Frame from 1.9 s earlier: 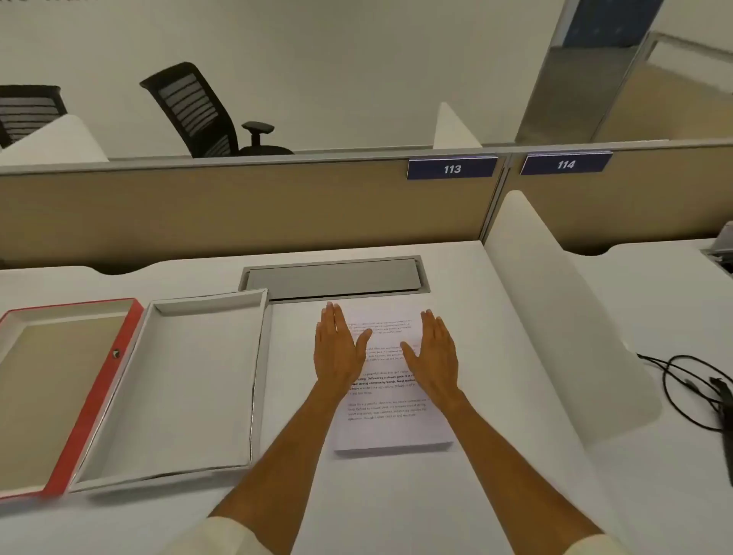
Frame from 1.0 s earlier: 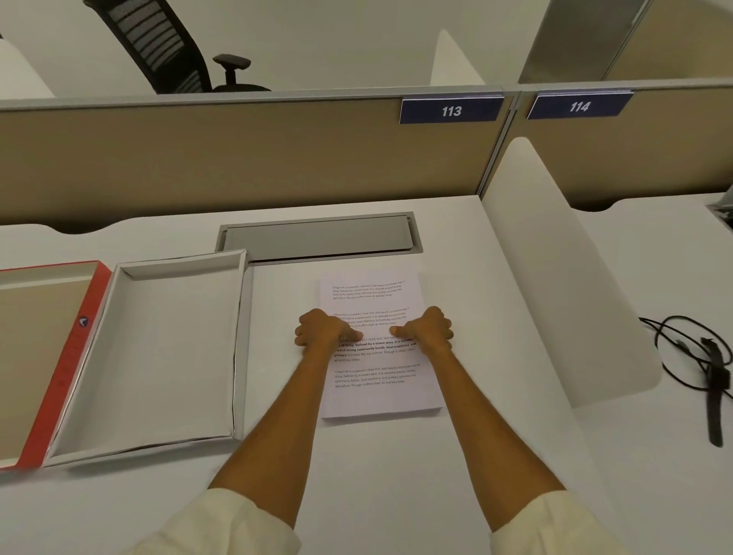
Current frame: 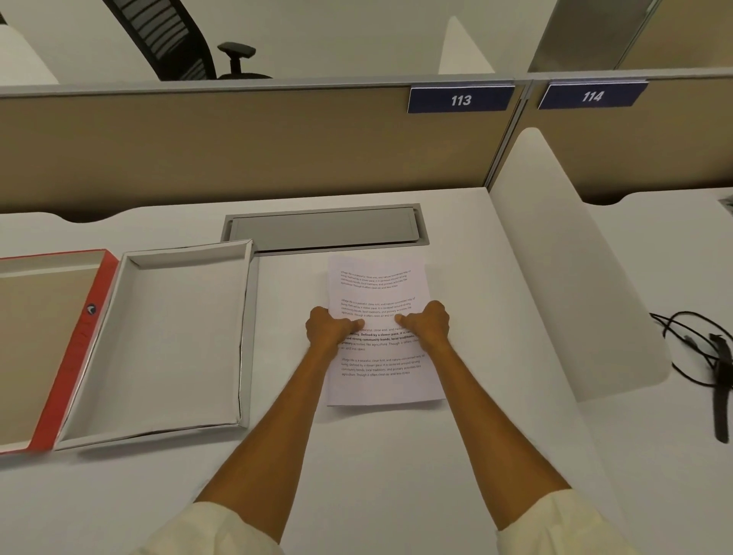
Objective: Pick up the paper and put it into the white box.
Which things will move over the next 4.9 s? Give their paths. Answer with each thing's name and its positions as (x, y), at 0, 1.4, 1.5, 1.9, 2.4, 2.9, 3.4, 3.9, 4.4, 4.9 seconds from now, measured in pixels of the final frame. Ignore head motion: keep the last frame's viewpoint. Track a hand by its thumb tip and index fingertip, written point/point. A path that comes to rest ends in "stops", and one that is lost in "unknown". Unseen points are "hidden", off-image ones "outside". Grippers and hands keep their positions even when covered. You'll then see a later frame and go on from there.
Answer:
stack of printed paper: (380, 328) (396, 295) (395, 294) (393, 287) (381, 288) (326, 305) (233, 314) (157, 326) (159, 329) (170, 331)
left hand: (364, 322)/(340, 318) (373, 294)/(341, 265) (373, 294)/(342, 266) (369, 290)/(343, 268) (359, 272)/(337, 264) (308, 289)/(288, 280) (213, 298)/(198, 291) (140, 312)/(127, 307) (138, 321)/(127, 313) (144, 321)/(139, 314)
right hand: (396, 316)/(415, 315) (412, 291)/(450, 260) (410, 292)/(448, 262) (409, 285)/(442, 264) (400, 269)/(428, 262) (346, 285)/(373, 279) (254, 294)/(283, 288) (178, 305)/(213, 296) (188, 316)/(210, 305) (209, 314)/(217, 312)

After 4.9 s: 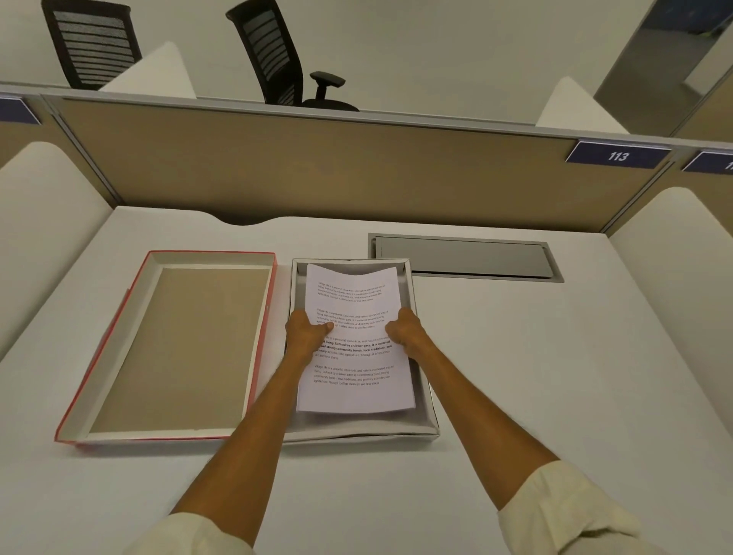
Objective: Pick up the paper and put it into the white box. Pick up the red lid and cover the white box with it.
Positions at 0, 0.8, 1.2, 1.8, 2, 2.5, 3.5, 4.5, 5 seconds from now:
left hand: (332, 326)/(320, 319) (330, 331)/(316, 321) (331, 333)/(307, 323) (334, 342)/(312, 328) (334, 341)/(310, 329) (368, 376)/(366, 374) (375, 409)/(369, 394) (341, 386)/(339, 374) (142, 334)/(125, 311)
right hand: (388, 326)/(389, 324) (392, 331)/(394, 325) (390, 332)/(397, 323) (391, 340)/(398, 330) (392, 337)/(397, 329) (378, 286)/(381, 268) (360, 279)/(348, 280) (354, 276)/(345, 263) (251, 340)/(271, 313)

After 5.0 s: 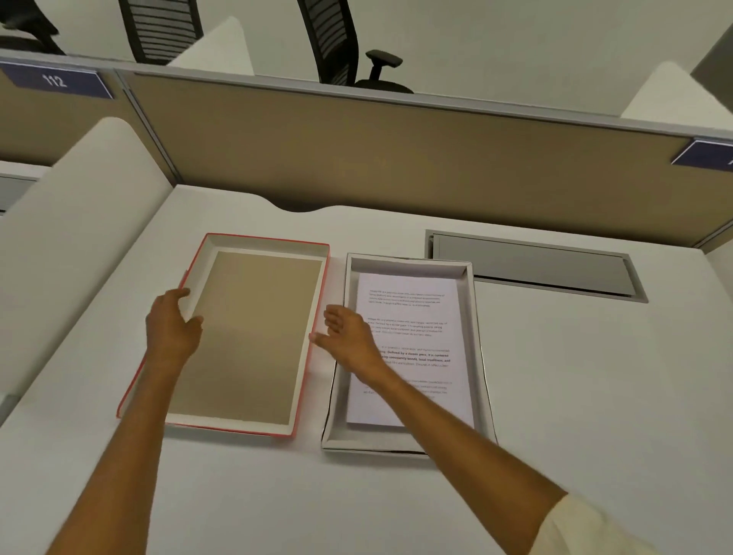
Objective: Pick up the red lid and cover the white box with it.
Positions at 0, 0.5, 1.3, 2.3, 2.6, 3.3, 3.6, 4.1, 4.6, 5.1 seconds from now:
red box lid: (238, 333) (239, 334) (207, 325) (286, 321) (314, 325) (404, 347) (409, 350) stops
left hand: (200, 321)/(185, 296) (167, 354)/(156, 343) (147, 310)/(116, 289) (250, 296)/(233, 294) (259, 314)/(282, 319) (344, 331)/(335, 312) (352, 327)/(343, 315) (354, 333)/(336, 313) (401, 330)/(378, 291) (395, 335)/(376, 301)
right hand: (308, 340)/(327, 311) (285, 384)/(303, 351) (259, 343)/(281, 322) (287, 272)/(297, 267) (365, 281)/(353, 289) (488, 336)/(477, 346) (491, 340)/(481, 352) (490, 348)/(479, 355) (448, 332)/(469, 302) (440, 342)/(461, 312)

